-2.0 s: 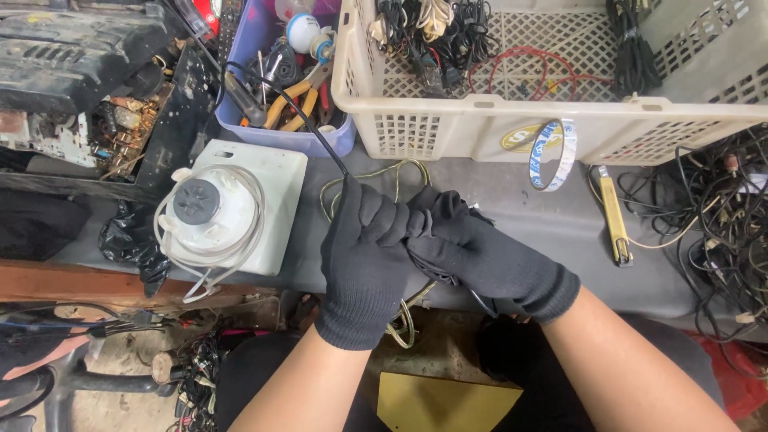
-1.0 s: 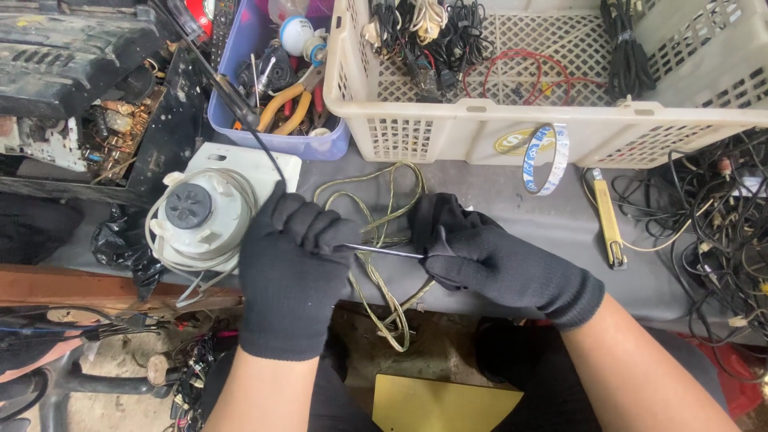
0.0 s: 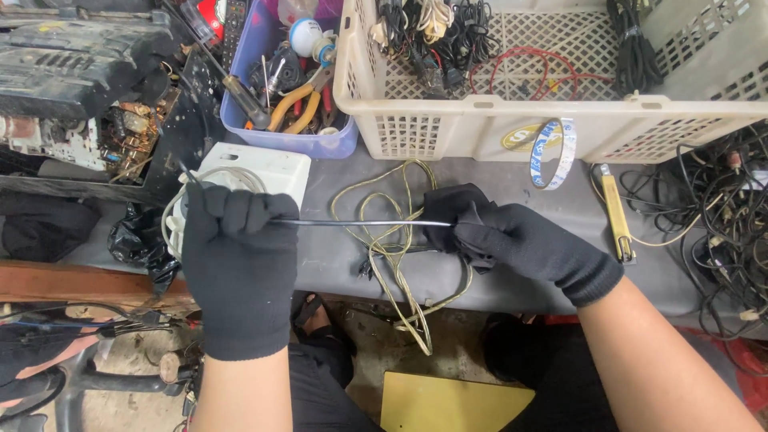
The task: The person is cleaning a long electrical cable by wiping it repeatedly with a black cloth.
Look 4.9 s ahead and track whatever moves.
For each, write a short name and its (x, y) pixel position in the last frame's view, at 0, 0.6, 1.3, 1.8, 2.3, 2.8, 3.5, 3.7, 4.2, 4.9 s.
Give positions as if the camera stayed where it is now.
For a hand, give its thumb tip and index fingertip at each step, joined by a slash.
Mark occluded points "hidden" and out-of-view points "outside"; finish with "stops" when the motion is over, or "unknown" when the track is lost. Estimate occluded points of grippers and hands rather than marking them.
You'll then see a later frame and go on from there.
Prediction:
black cloth: (456, 216) (451, 212) (440, 215) (450, 214) (456, 200) (435, 209) (442, 192) (446, 186) (442, 185) (447, 204)
long black and clear-gold electrical cable: (384, 224) (411, 215) (397, 247) (400, 227) (406, 207) (407, 223) (395, 205) (409, 197) (418, 221) (402, 213)
left hand: (205, 196)/(215, 215) (362, 192)/(386, 233) (287, 187)/(304, 237) (239, 185)/(262, 237) (335, 170)/(368, 163) (385, 184)/(385, 209) (288, 168)/(329, 207) (323, 181)/(353, 206) (450, 240)/(425, 194) (370, 196)/(347, 175)
right hand: (459, 232)/(472, 262) (434, 237)/(459, 270) (432, 252)/(438, 272) (443, 228)/(463, 259) (451, 198)/(457, 219) (420, 215)/(428, 226) (436, 200)/(435, 206) (435, 177)/(440, 201) (420, 181)/(432, 204) (451, 177)/(459, 187)

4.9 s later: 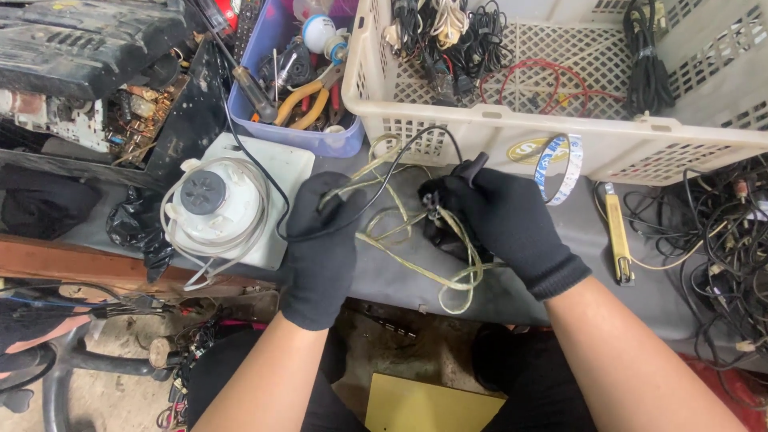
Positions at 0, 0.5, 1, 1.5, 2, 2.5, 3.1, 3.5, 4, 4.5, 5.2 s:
black cloth: (449, 210) (450, 203) (452, 212) (471, 195) (477, 192) (468, 201) (449, 209) (456, 203) (456, 200) (462, 201) (445, 195)
long black and clear-gold electrical cable: (402, 216) (418, 220) (401, 197) (396, 207) (401, 214) (393, 190) (399, 211) (393, 191) (412, 188) (419, 207) (415, 201)
left hand: (371, 196)/(350, 173) (434, 246)/(417, 220) (342, 184)/(332, 170) (399, 209)/(374, 179) (401, 238)/(395, 162) (405, 210)/(412, 183) (426, 208)/(415, 197) (410, 193)/(415, 188) (419, 204)/(426, 198) (432, 210)/(435, 200) (418, 208)/(420, 210)
right hand: (455, 183)/(463, 194) (443, 182)/(451, 191) (450, 186)/(456, 194) (496, 144)/(489, 163) (499, 147)/(492, 163) (489, 157)/(484, 168) (463, 164)/(460, 171) (462, 169)/(456, 176) (451, 166)/(442, 172) (454, 156)/(445, 161) (437, 172)/(430, 170)

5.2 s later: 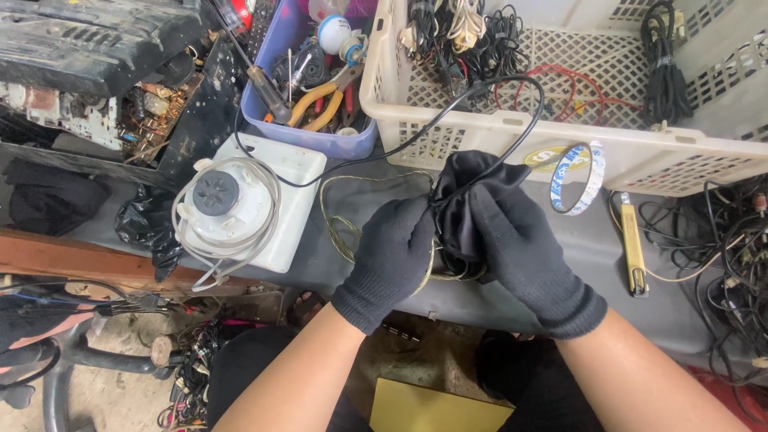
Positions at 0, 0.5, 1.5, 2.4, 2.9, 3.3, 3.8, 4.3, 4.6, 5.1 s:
black cloth: (466, 202) (463, 203) (443, 216) (450, 220) (428, 225) (452, 222) (471, 227) (489, 232) (542, 171) (457, 214)
long black and clear-gold electrical cable: (432, 206) (431, 207) (410, 223) (410, 231) (396, 247) (388, 243) stops
left hand: (434, 213)/(436, 215) (437, 213)/(439, 219) (410, 180)/(425, 196) (384, 213)/(379, 183) (327, 168)/(349, 171) (323, 169)/(341, 165) (326, 167)/(338, 166) (325, 164)/(336, 175) (322, 166)/(337, 174) (322, 168)/(342, 177)
right hand: (458, 178)/(449, 175) (432, 200)/(424, 193) (407, 228)/(398, 224) (461, 198)/(447, 215) (429, 203)/(423, 212) (469, 191)/(459, 199) (461, 196)/(455, 212) (481, 204)/(466, 187) (609, 142)/(565, 109) (416, 238)/(395, 226)

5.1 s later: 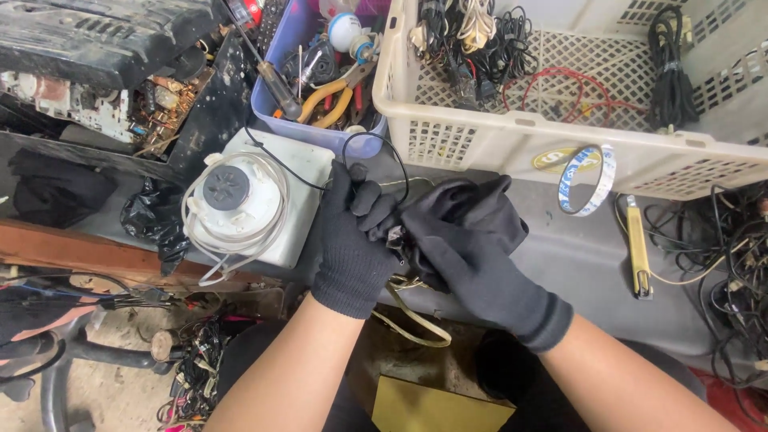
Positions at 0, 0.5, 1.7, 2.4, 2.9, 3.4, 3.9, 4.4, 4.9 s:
black cloth: (470, 214) (453, 200) (462, 230) (449, 217) (456, 223) (464, 216) (473, 213) (475, 219) (485, 212)
long black and clear-gold electrical cable: (396, 240) (419, 216) (432, 213) (414, 227) (400, 213) (417, 216) (415, 227) (414, 215) (430, 204)
left hand: (335, 165)/(356, 175) (409, 177)/(431, 155) (425, 173)/(450, 174) (407, 176)/(419, 187) (394, 213)/(374, 170) (400, 178)/(418, 181) (379, 172)/(399, 188) (342, 158)/(362, 165) (445, 191)/(451, 180)
right hand: (430, 237)/(408, 224) (443, 211)/(447, 235) (460, 214)/(449, 219) (422, 223)/(437, 248) (430, 232)/(432, 246) (430, 231)/(448, 264) (435, 232)/(443, 254) (445, 227)/(455, 248) (460, 209)/(477, 243)

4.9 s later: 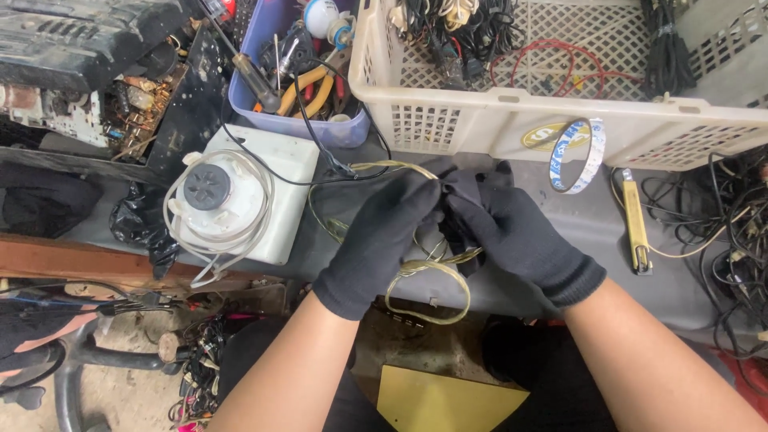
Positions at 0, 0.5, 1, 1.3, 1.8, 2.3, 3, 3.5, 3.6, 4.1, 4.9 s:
long black and clear-gold electrical cable: (414, 192) (414, 196) (388, 188) (403, 170) (420, 172) (414, 191) (386, 185) (422, 174) (421, 178) (405, 173) (372, 203)
left hand: (428, 178)/(436, 166) (396, 177)/(407, 181) (289, 160)/(312, 148) (334, 144)/(352, 132) (444, 196)/(447, 186) (415, 192)/(413, 188) (291, 150)/(302, 141) (369, 152)/(374, 144) (405, 175)/(397, 150) (435, 179)/(450, 186) (253, 161)/(278, 160)
right hand: (445, 195)/(464, 229) (440, 212)/(461, 236) (455, 206)/(473, 226) (469, 199)/(488, 222) (464, 209)/(477, 231) (456, 222)/(467, 239) (458, 210)/(479, 228) (495, 175)/(506, 209) (496, 176)/(504, 212) (439, 218)/(456, 241) (439, 226)/(430, 233)

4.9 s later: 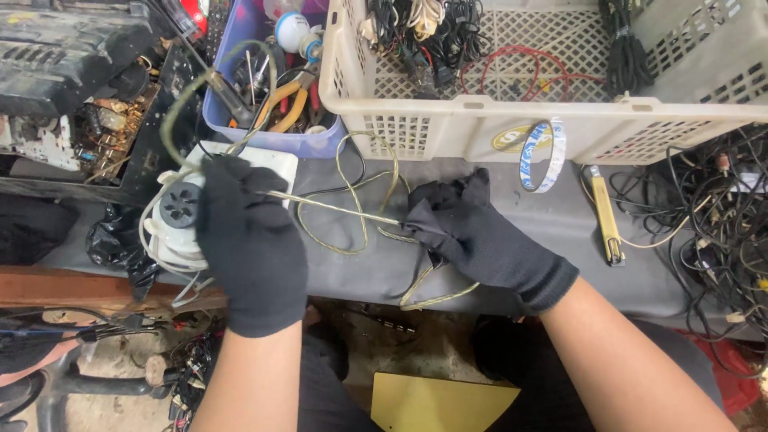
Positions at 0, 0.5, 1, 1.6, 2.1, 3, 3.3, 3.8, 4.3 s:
black cloth: (439, 209) (439, 216) (434, 216) (441, 212) (437, 221) (457, 219) (454, 221) (449, 225) (445, 228)
long black and clear-gold electrical cable: (348, 211) (373, 175) (359, 196) (348, 186) (345, 197) (351, 182) (356, 188) (337, 204) (329, 166)
left hand: (228, 176)/(253, 173) (369, 175)/(385, 179) (365, 194)/(389, 207) (264, 167)/(295, 149) (368, 191)/(384, 205) (371, 191)/(394, 173) (406, 211)/(428, 211) (299, 185)/(317, 180) (348, 168)/(361, 165)
right hand: (416, 230)/(408, 237) (420, 215)/(440, 253) (419, 235)/(412, 240) (415, 214)/(437, 252) (413, 231)/(430, 263) (438, 218)/(450, 261) (433, 231)/(450, 257) (421, 234)/(435, 253) (423, 208)/(438, 248)

